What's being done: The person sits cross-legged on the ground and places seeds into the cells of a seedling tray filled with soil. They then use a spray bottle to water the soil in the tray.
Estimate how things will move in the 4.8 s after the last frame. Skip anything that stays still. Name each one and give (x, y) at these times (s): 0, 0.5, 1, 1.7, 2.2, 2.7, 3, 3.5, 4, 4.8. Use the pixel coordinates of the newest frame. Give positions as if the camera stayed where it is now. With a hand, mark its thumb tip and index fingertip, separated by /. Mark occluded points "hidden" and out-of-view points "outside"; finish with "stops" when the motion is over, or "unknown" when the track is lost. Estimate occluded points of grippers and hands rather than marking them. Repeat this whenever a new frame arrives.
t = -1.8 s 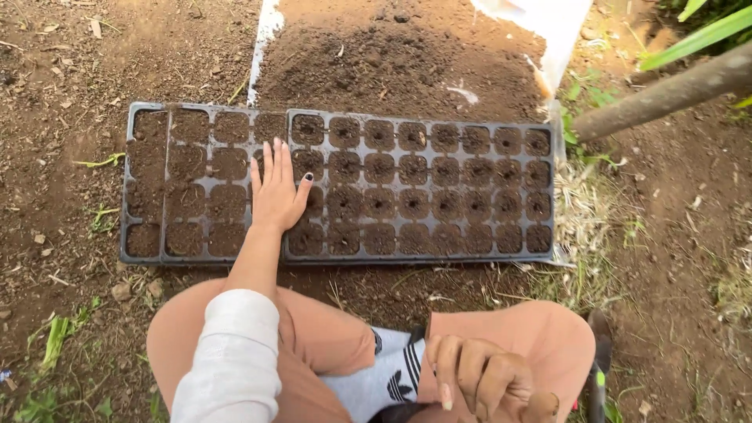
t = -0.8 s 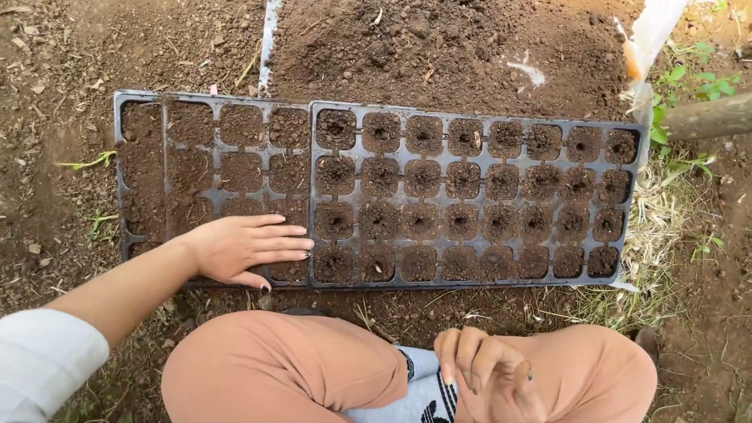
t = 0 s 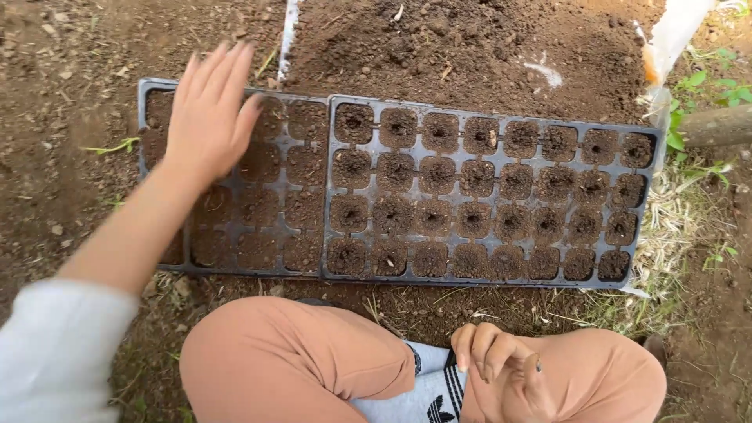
left hand: (256, 97)/(245, 50) (301, 118)/(287, 88) (272, 118)/(217, 102) (334, 149)/(308, 104) (330, 148)/(303, 104) (303, 141)/(273, 101) (265, 130)/(228, 92) (254, 181)/(214, 137) (251, 182)/(221, 136) (303, 182)/(279, 137)
right hand: (534, 352)/(491, 381) (524, 371)/(486, 399) (527, 365)/(491, 394) (548, 384)/(518, 400) (670, 324)/(641, 331) (681, 313)/(649, 318) (670, 308)/(641, 311) (671, 308)/(641, 310) (675, 313)/(644, 314) (673, 315)/(644, 319)

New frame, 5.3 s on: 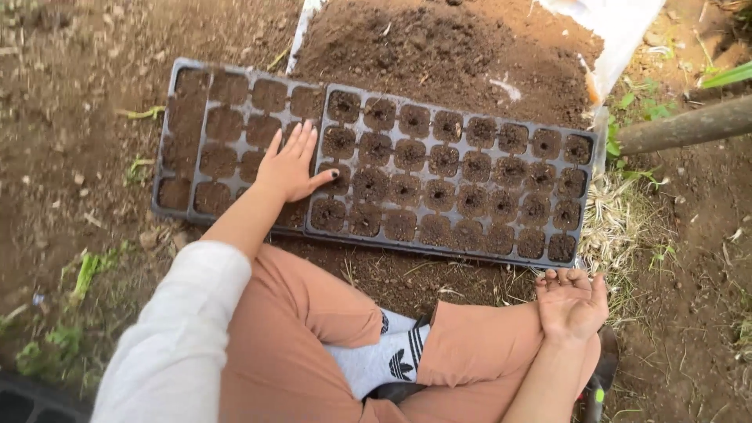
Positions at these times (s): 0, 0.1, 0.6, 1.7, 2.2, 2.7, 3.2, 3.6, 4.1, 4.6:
left hand: (336, 174)/(316, 135) (339, 170)/(316, 137) (294, 195)/(264, 158) (281, 165)/(241, 132) (260, 173)/(227, 148) (230, 225)/(225, 186) (216, 225)/(218, 185) (224, 223)/(217, 185) (239, 226)/(225, 188) (240, 200)/(233, 164)

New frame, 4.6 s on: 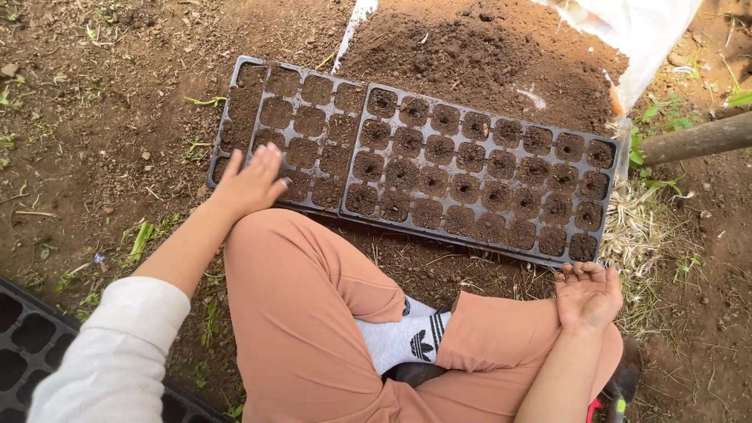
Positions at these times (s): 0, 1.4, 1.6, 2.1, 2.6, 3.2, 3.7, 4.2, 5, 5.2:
small thin brown stick: hidden hidden hidden (396, 206) (393, 202) (391, 207) (399, 206) (434, 213) (424, 217) (423, 218)
left hand: (279, 182)/(275, 152) (302, 223)/(330, 205) (297, 221)/(326, 204) (330, 175)/(336, 141) (390, 242)/(387, 204) (399, 247)/(396, 214) (399, 248)/(397, 214) (400, 240)/(405, 218) (393, 239)/(398, 204) (394, 234)/(391, 182)
right hand: (615, 269)/(591, 269) (618, 268)/(586, 269) (586, 256)/(564, 261) (400, 214)/(399, 205) (397, 205)/(396, 204) (395, 209)/(395, 207) (408, 207)/(403, 205) (444, 216)/(440, 212) (429, 218)/(427, 218) (428, 219)/(426, 219)

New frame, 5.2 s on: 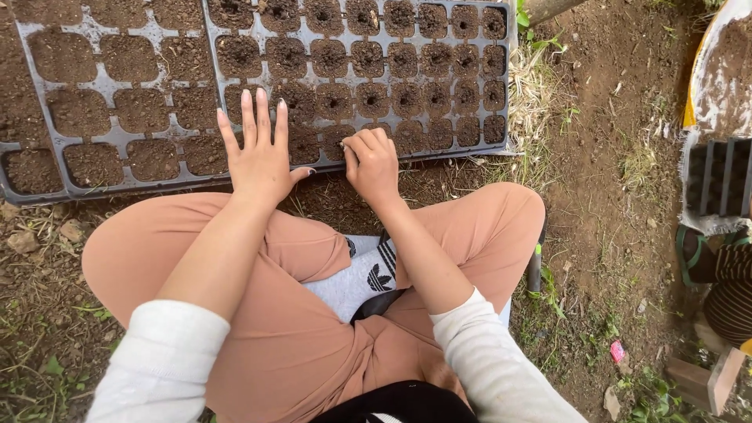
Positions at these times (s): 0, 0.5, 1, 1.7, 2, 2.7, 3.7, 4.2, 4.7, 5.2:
small thin brown stick: (340, 143) (341, 144) (340, 144) (337, 146) (343, 143) (359, 158) (367, 162) (389, 154) (376, 155) (396, 136)
left hand: (307, 170)/(282, 105) (259, 118)/(247, 107) (265, 116)/(258, 121) (263, 115)/(258, 119) (262, 113)/(258, 118) (326, 151)/(320, 135) (294, 123)/(290, 115) stops
right hand: (347, 143)/(344, 144) (352, 144)/(351, 141) (349, 145)/(346, 144) (346, 145)/(342, 147) (355, 145)/(351, 144) (375, 153)/(373, 151) (375, 164)/(371, 161) (397, 160)/(393, 157) (386, 157)/(384, 163) (413, 136)/(404, 133)

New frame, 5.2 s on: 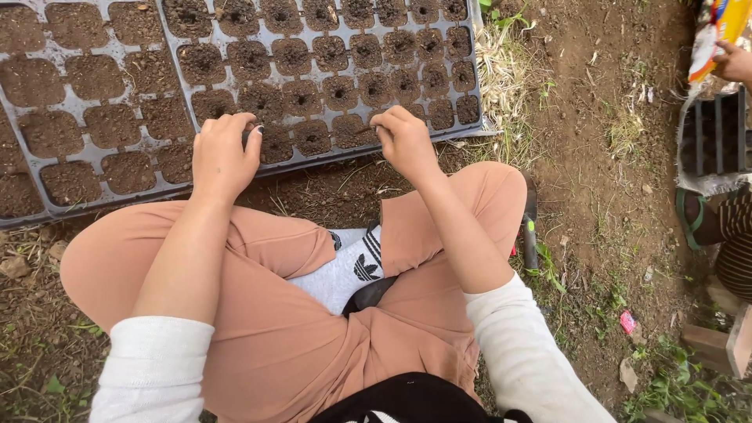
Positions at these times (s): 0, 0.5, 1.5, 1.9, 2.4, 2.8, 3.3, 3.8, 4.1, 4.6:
small thin brown stick: (364, 129) (349, 126) (344, 130) (347, 131) (357, 124) (385, 120) (387, 121) (379, 128) (380, 126) (374, 130)
right hand: (382, 127)/(372, 126) (361, 124)/(355, 125) (355, 129)/(347, 130) (355, 130)/(349, 129) (377, 124)/(372, 120) (402, 118)/(397, 113) (399, 119)/(395, 116) (389, 127)/(382, 125) (392, 126)/(384, 123) (383, 129)/(376, 126)

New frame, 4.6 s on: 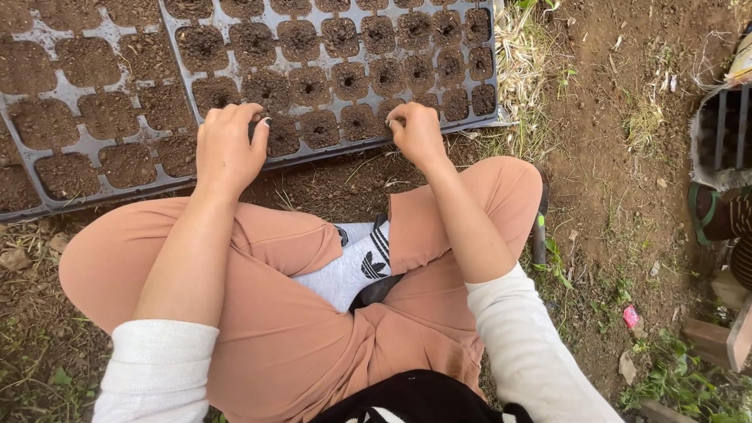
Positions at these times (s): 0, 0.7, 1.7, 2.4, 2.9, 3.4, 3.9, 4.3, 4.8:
small thin brown stick: (388, 122) (395, 115) (435, 108) (422, 115) (424, 108) (429, 109) (480, 99) (475, 105) (458, 107)
left hand: (263, 125)/(258, 114) (260, 125)/(255, 114) (261, 126)/(255, 115) (251, 114)/(244, 94) (250, 117)/(245, 95) (245, 113)/(243, 92) stops
right hand: (397, 122)/(390, 118) (408, 116)/(403, 113) (449, 108)/(445, 106) (433, 115)/(428, 113) (433, 110)/(432, 109) (438, 114)/(436, 112) (498, 103)/(494, 103) (487, 107)/(484, 107) (468, 110)/(464, 110)

